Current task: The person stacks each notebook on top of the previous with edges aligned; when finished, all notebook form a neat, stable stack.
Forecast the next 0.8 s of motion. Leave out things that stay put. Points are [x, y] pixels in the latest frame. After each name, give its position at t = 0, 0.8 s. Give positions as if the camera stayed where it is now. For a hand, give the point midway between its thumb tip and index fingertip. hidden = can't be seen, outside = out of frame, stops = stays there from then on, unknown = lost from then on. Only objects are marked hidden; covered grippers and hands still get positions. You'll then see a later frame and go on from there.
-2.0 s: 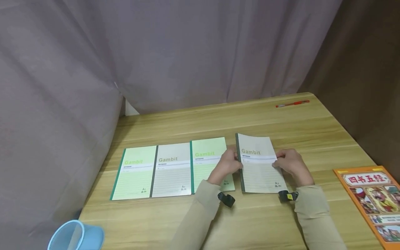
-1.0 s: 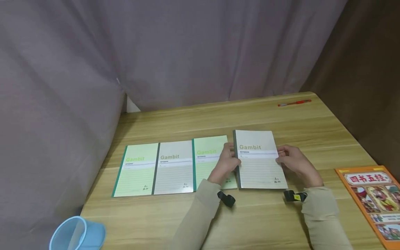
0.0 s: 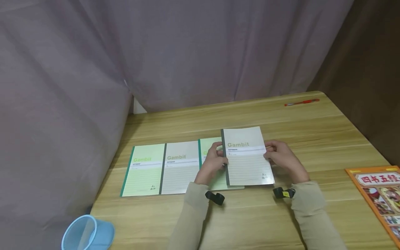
gray Gambit notebook: [246, 156] [229, 158]
left hand: [232, 151] [215, 154]
right hand: [270, 150] [251, 152]

